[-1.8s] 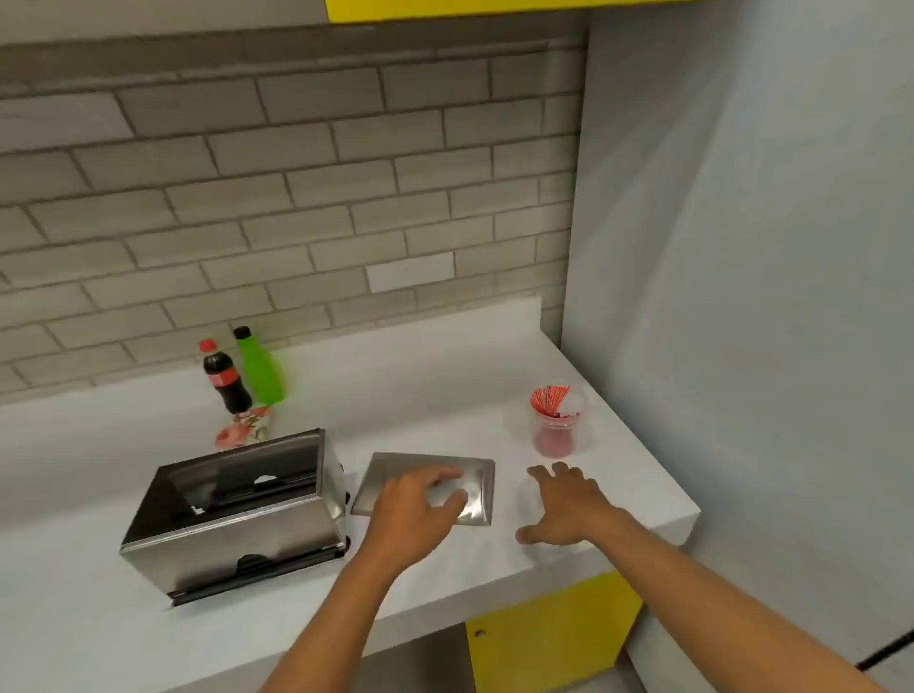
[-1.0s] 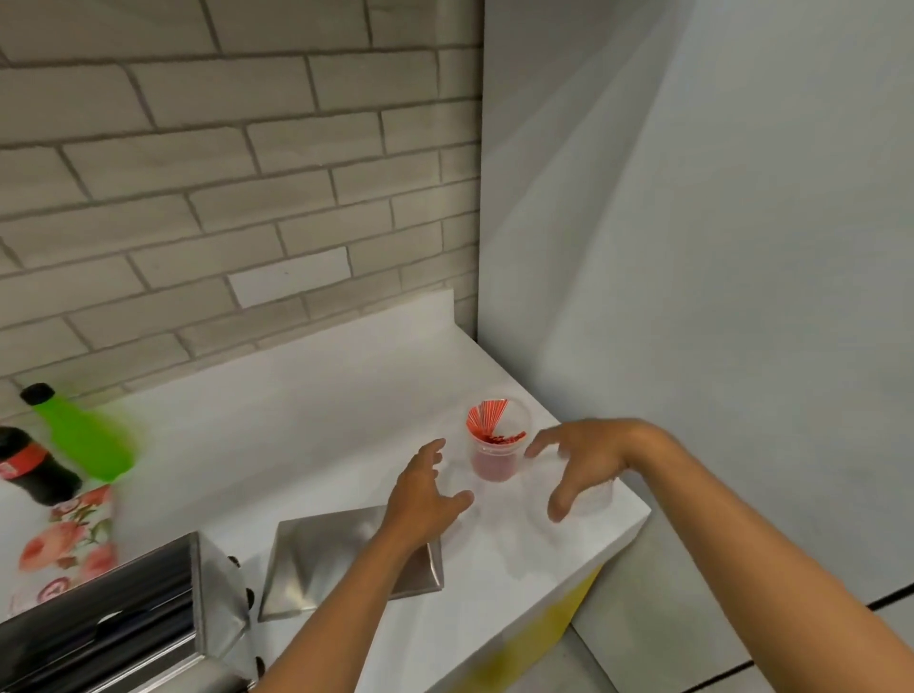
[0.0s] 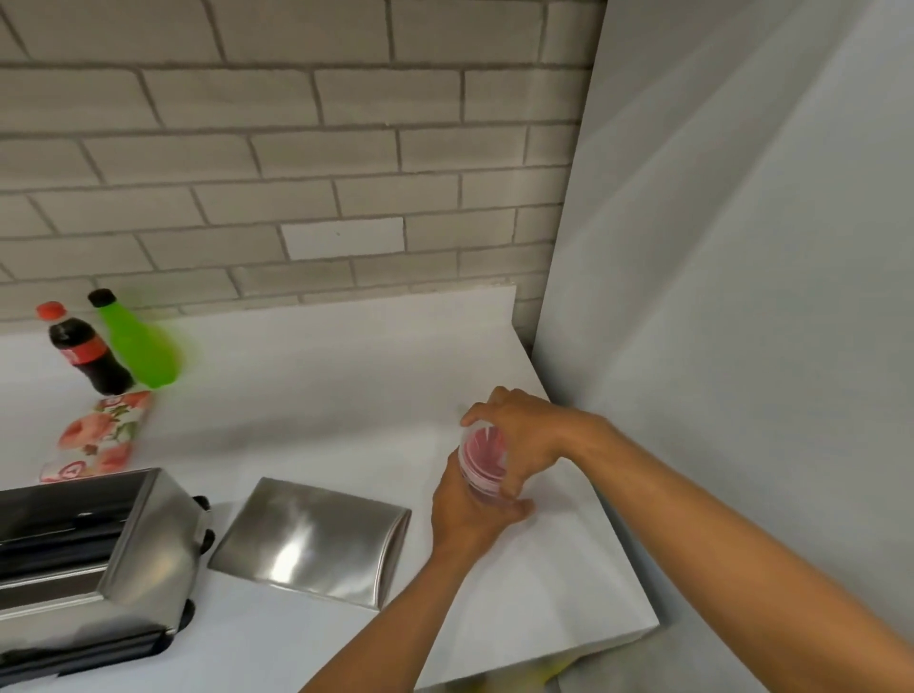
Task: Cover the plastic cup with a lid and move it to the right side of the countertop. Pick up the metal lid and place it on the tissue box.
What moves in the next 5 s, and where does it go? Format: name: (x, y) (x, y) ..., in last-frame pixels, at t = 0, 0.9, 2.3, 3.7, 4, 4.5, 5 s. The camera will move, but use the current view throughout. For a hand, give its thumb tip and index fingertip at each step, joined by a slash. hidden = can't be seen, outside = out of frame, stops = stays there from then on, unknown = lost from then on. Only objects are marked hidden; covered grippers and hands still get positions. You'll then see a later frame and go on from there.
left hand: (544, 505)/(484, 448) (540, 499)/(487, 443) (534, 506)/(487, 451) (536, 504)/(485, 445) (506, 534)/(452, 451) (342, 587)/(335, 554) outside/(221, 670)
right hand: (507, 500)/(462, 421) (482, 495)/(473, 407) (490, 500)/(484, 427) (488, 509)/(478, 414) (450, 513)/(436, 403) (347, 572)/(339, 486) (317, 664)/(362, 533)

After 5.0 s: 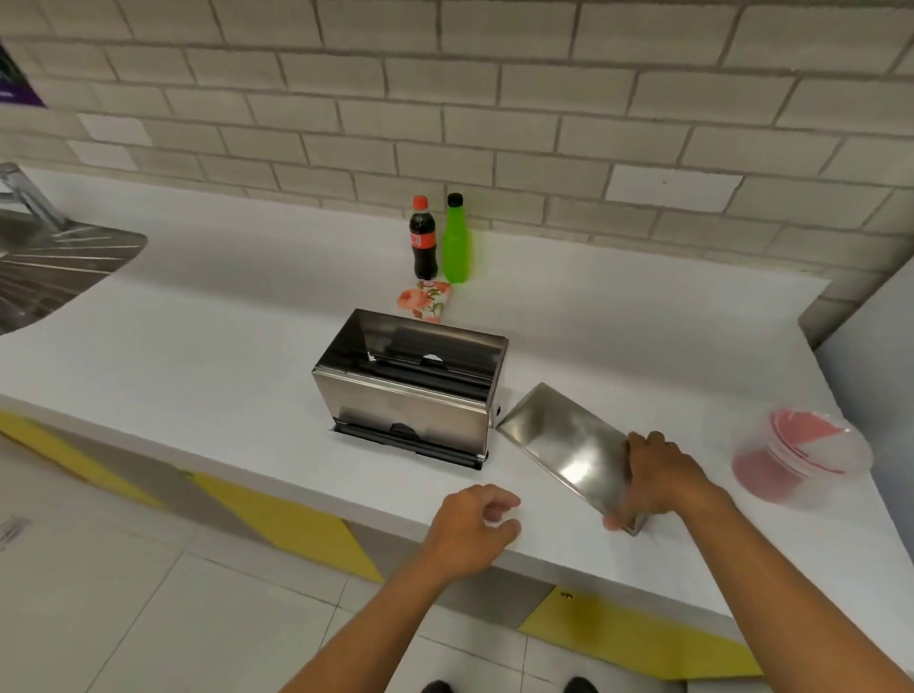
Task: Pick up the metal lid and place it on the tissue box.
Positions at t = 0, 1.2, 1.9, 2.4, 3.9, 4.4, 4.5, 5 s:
rectangular metal lid: (574, 451) (589, 489) (611, 440) (484, 431) (430, 364) stops
left hand: (515, 524)/(516, 502) (584, 423)/(554, 431) (604, 372)/(578, 353) (416, 398)/(397, 363) (358, 316)/(348, 334) (365, 313)/(346, 339) (367, 313)/(354, 336) (367, 314)/(349, 327)
right hand: (598, 534)/(630, 455) (632, 584)/(654, 506) (652, 509)/(665, 444) (561, 445)/(566, 417) (469, 348)/(507, 340) (477, 354)/(502, 353) (477, 354)/(500, 353) (481, 347)/(490, 360)

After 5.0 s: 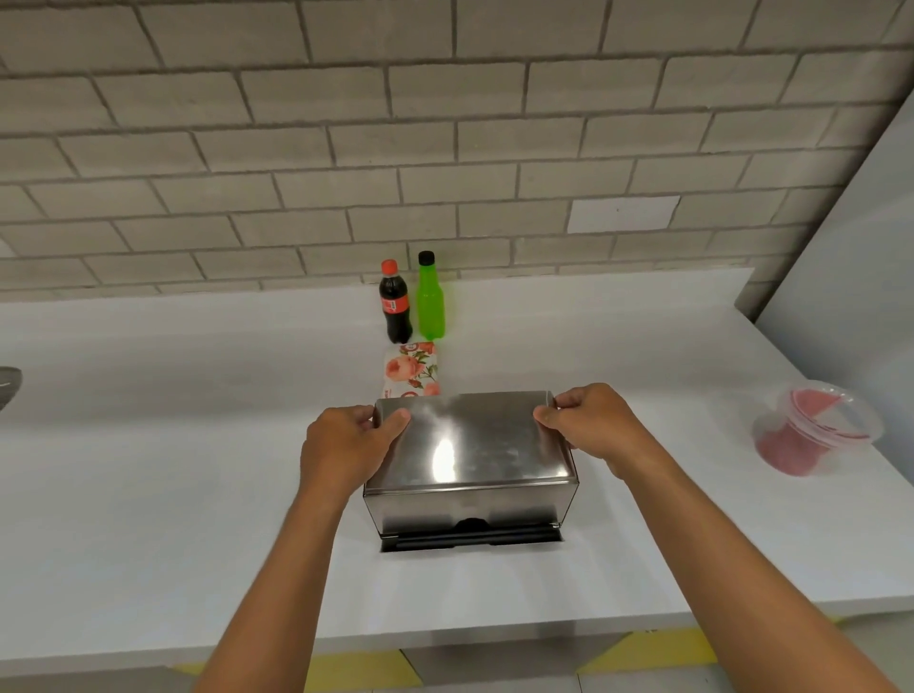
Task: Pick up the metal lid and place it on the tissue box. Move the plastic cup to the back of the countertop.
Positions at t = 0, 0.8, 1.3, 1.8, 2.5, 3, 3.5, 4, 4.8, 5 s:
clear plastic cup with red straws: (804, 434) (804, 434) (804, 434) (804, 434) (743, 401) (686, 348) (669, 322) stops
clear plastic lid: (833, 412) (833, 412) (833, 412) (833, 412) (759, 381) (698, 331) (681, 304) stops
rectangular metal lid: (470, 442) (463, 445) (442, 442) stops
left hand: (405, 408)/(390, 429) (475, 424)/(455, 394) (700, 453)/(699, 418) (842, 486)/(762, 415) (778, 421)/(740, 388) (713, 369)/(691, 342) (695, 345)/(678, 318) (692, 337)/(666, 317) (679, 317)/(643, 298) (626, 319)/(592, 301)
right hand: (539, 411)/(547, 421) (493, 424)/(493, 386) (755, 418)/(761, 391) (878, 407)/(881, 403) (788, 379)/(770, 384) (715, 330)/(703, 339) (694, 305)/(686, 315) (691, 301)/(681, 311) (701, 289)/(699, 282) (648, 318)/(641, 305)

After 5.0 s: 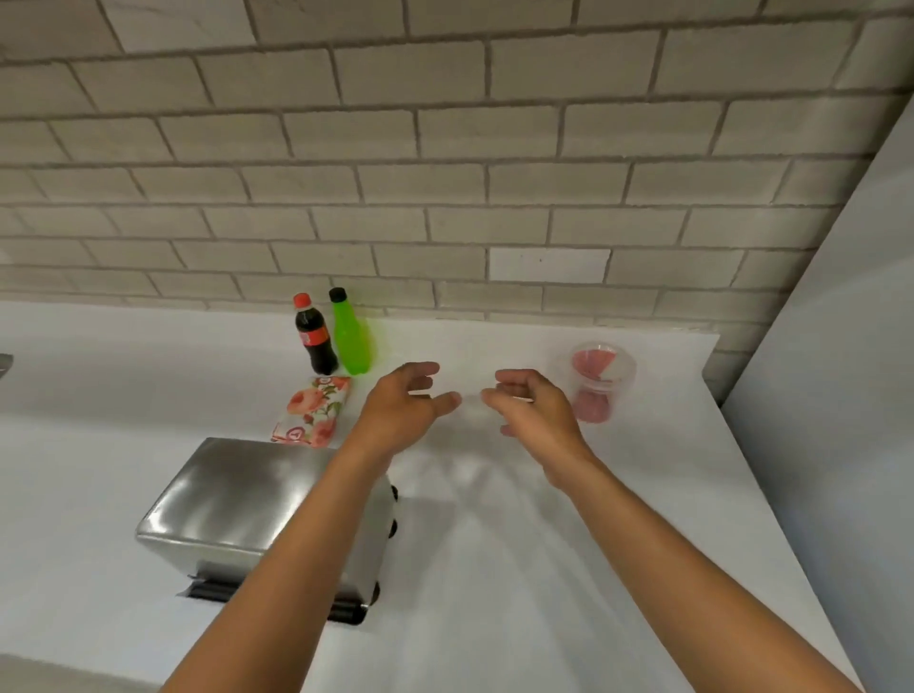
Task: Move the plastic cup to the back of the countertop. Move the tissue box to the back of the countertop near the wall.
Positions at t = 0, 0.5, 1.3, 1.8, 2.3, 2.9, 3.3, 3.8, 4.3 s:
rectangular metal lid: (257, 497) (257, 497) (352, 461) (442, 389) (455, 356) (461, 339) stops
stainless steel tissue box: (271, 546) (271, 546) (337, 511) (434, 431) (451, 393) (458, 376) stops
left hand: (459, 388)/(441, 362) (207, 457)/(216, 419) (278, 530)/(275, 422) (399, 433)/(386, 352) (422, 398)/(409, 325) (428, 387)/(419, 317) (432, 385)/(413, 310) (553, 381)/(557, 335) (584, 391)/(593, 352)
right hand: (484, 389)/(494, 372) (264, 566)/(328, 449) (381, 529)/(408, 431) (484, 440)/(499, 369) (502, 401)/(512, 336) (507, 384)/(515, 322) (507, 384)/(516, 319) (606, 364)/(647, 354) (616, 373)/(628, 369)

